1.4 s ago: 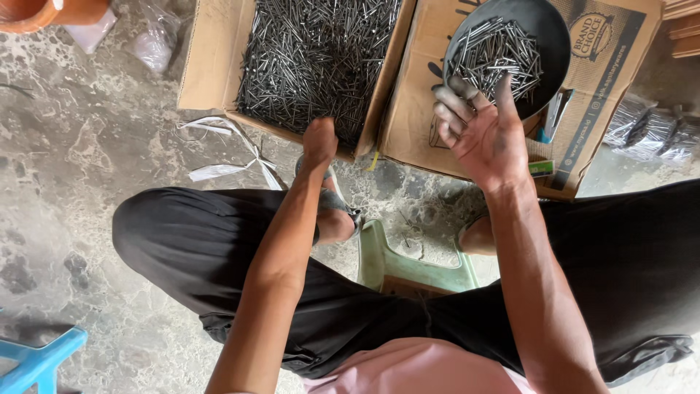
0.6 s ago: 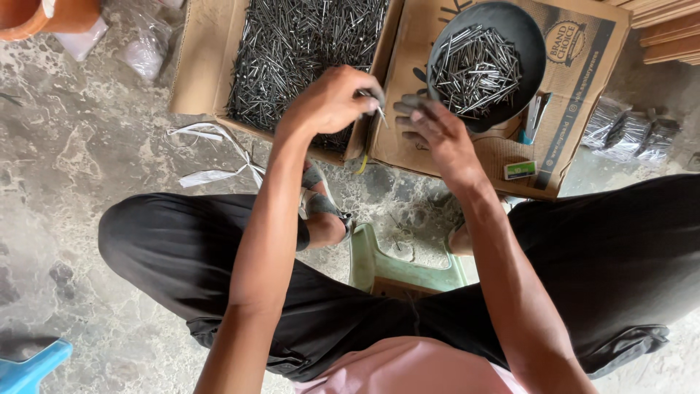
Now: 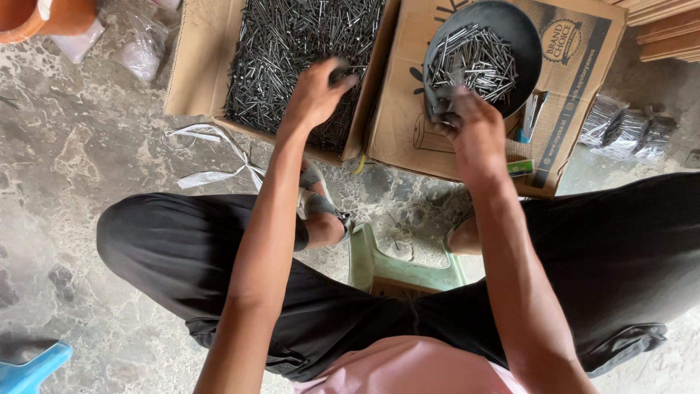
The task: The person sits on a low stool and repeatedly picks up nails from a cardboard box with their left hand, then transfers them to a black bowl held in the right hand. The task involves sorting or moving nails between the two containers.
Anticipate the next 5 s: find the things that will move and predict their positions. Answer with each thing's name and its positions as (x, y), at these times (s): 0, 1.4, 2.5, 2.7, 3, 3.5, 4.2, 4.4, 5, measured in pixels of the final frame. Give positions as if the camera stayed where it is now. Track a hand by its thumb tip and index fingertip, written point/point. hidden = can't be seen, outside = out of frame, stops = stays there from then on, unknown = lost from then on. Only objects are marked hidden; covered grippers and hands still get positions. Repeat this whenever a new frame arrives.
small bunch of steel nails: hidden hidden hidden hidden (372, 123) (432, 82) hidden hidden hidden
left hand: (355, 79)/(349, 66) (318, 143)/(317, 142) (323, 145)/(322, 139) (319, 127)/(320, 119) (369, 124)/(378, 112) (383, 97)/(389, 66) (336, 145)/(329, 136) (331, 144)/(326, 140) (319, 141)/(322, 131)
right hand: (460, 90)/(439, 94) (417, 114)/(409, 115) (441, 98)/(410, 110) (423, 104)/(410, 110) (390, 127)/(397, 104) (440, 93)/(426, 100) (426, 105)/(404, 107) (429, 105)/(407, 107) (424, 107)/(404, 108)

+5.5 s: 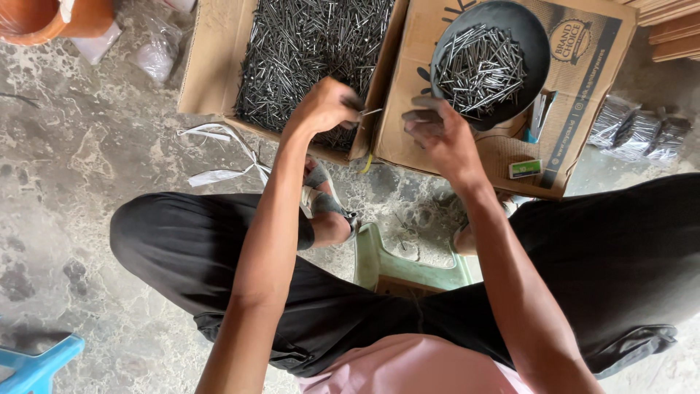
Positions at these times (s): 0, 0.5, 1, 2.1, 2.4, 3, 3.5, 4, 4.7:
small bunch of steel nails: (370, 113) (433, 123) hidden hidden hidden hidden hidden hidden hidden
small bunch of steel nails: hidden hidden hidden hidden hidden hidden (320, 120) (411, 85) hidden
left hand: (360, 120)/(362, 110) (428, 141)/(441, 126) (373, 70)/(387, 45) (317, 142)/(319, 123) (318, 142)/(318, 131) (319, 144)/(318, 136) (320, 129)/(318, 123) (407, 100)/(412, 87) (353, 77)/(353, 60)
right hand: (404, 128)/(413, 104) (447, 102)/(421, 107) (554, 82)/(470, 80) (418, 118)/(401, 115) (414, 122)/(398, 119) (416, 121)/(400, 118) (410, 121)/(395, 118) (446, 89)/(400, 105) (556, 75)/(476, 69)

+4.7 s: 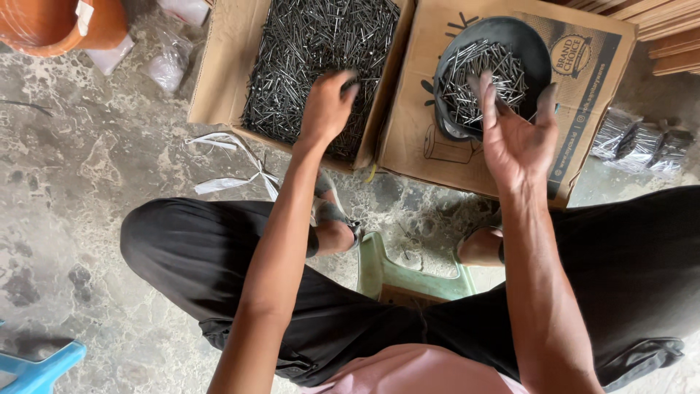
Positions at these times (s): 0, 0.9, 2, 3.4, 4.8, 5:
left hand: (357, 89)/(357, 73) (336, 162)/(337, 153) (401, 142)/(410, 124) (331, 161)/(337, 151) (339, 159)/(340, 157) (353, 132)/(355, 129)
right hand: (555, 89)/(477, 82) (464, 110)/(450, 85) (430, 110)/(417, 116) (449, 116)/(458, 97) (408, 146)/(402, 137) (408, 134)/(403, 128)

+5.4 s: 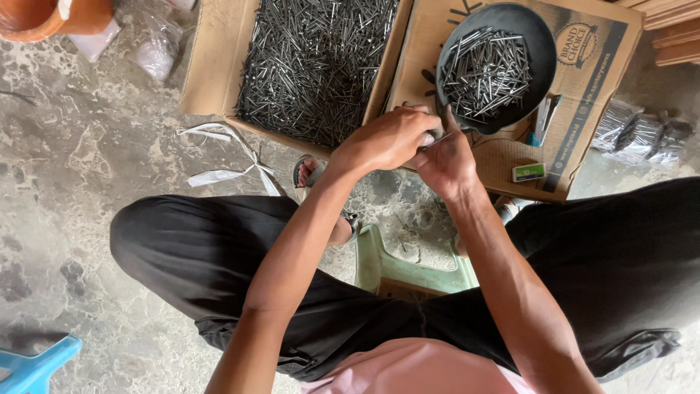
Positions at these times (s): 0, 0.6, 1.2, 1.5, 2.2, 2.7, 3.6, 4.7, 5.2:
small bunch of steel nails: hidden hidden hidden hidden (328, 126) (377, 81) hidden hidden hidden
left hand: (420, 137)/(441, 128) (366, 58)/(381, 64) (340, 145)/(334, 119) (331, 148)/(331, 140) (333, 132)/(334, 128) (370, 87)/(371, 74) (336, 104)/(340, 87) (332, 142)/(335, 137) (327, 124)/(322, 119)
right hand: (443, 94)/(419, 114) (544, 84)/(467, 74) (490, 87)/(434, 90) (482, 91)/(428, 94) (471, 93)/(418, 99) (422, 114)/(405, 116) (563, 85)/(476, 67) (494, 87)/(433, 89) (470, 94)/(418, 98)

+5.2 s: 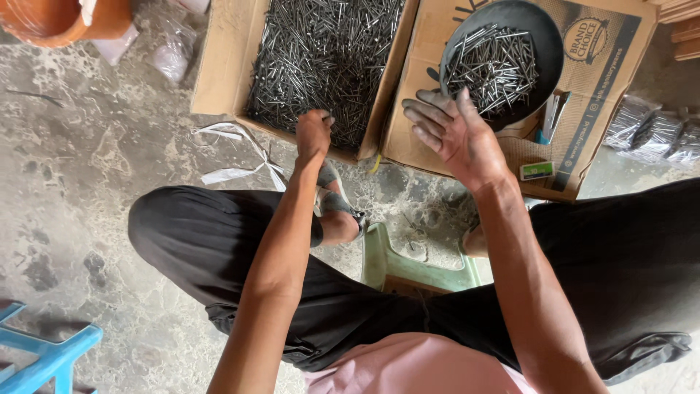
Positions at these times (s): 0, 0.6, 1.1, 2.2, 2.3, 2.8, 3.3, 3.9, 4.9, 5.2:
small bunch of steel nails: (328, 119) (388, 129) (508, 80) hidden hidden hidden hidden hidden hidden hidden
small bunch of steel nails: hidden hidden hidden hidden hidden hidden (372, 89) (489, 111) hidden hidden
left hand: (335, 120)/(330, 116) (392, 141)/(392, 140) (439, 111)/(446, 88) (337, 137)/(335, 120) (340, 132)/(336, 126) (339, 135)/(337, 130) (370, 100)/(372, 91) (372, 95)/(374, 76) (346, 147)/(342, 138) (330, 135)/(332, 128)
right hand: (472, 88)/(422, 93) (391, 111)/(389, 120) (537, 67)/(481, 56) (399, 158)/(384, 153) (385, 162)/(375, 159) (394, 156)/(384, 150) (416, 130)/(398, 134) (548, 92)/(473, 79) (496, 112)/(438, 109) (494, 110)/(434, 107)

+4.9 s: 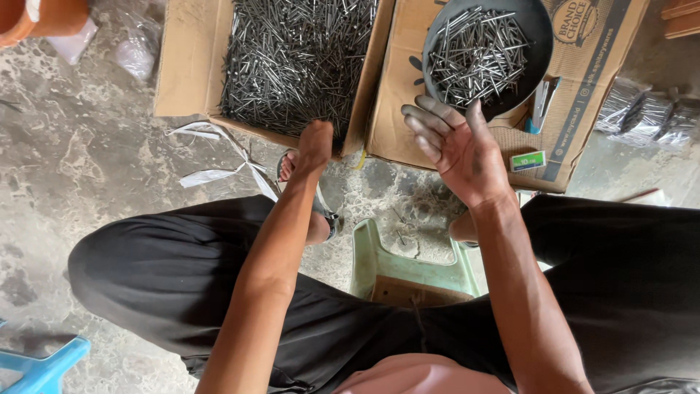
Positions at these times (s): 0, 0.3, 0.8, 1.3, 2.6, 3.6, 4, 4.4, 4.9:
small bunch of steel nails: hidden hidden (372, 81) (467, 106) hidden hidden hidden hidden hidden
left hand: (330, 140)/(326, 130) (312, 128)/(314, 121) (361, 89)/(363, 72) (375, 79)/(381, 66) (328, 142)/(328, 135) (465, 132)/(496, 107) (336, 89)/(340, 71) (322, 136)/(315, 120) (318, 138)/(322, 136)
right hand: (484, 102)/(422, 99) (482, 100)/(418, 98) (414, 125)/(399, 126) (521, 85)/(460, 79) (426, 116)/(411, 102) (471, 103)/(452, 87) (549, 76)/(463, 59) (449, 106)/(431, 101) (412, 129)/(397, 121)

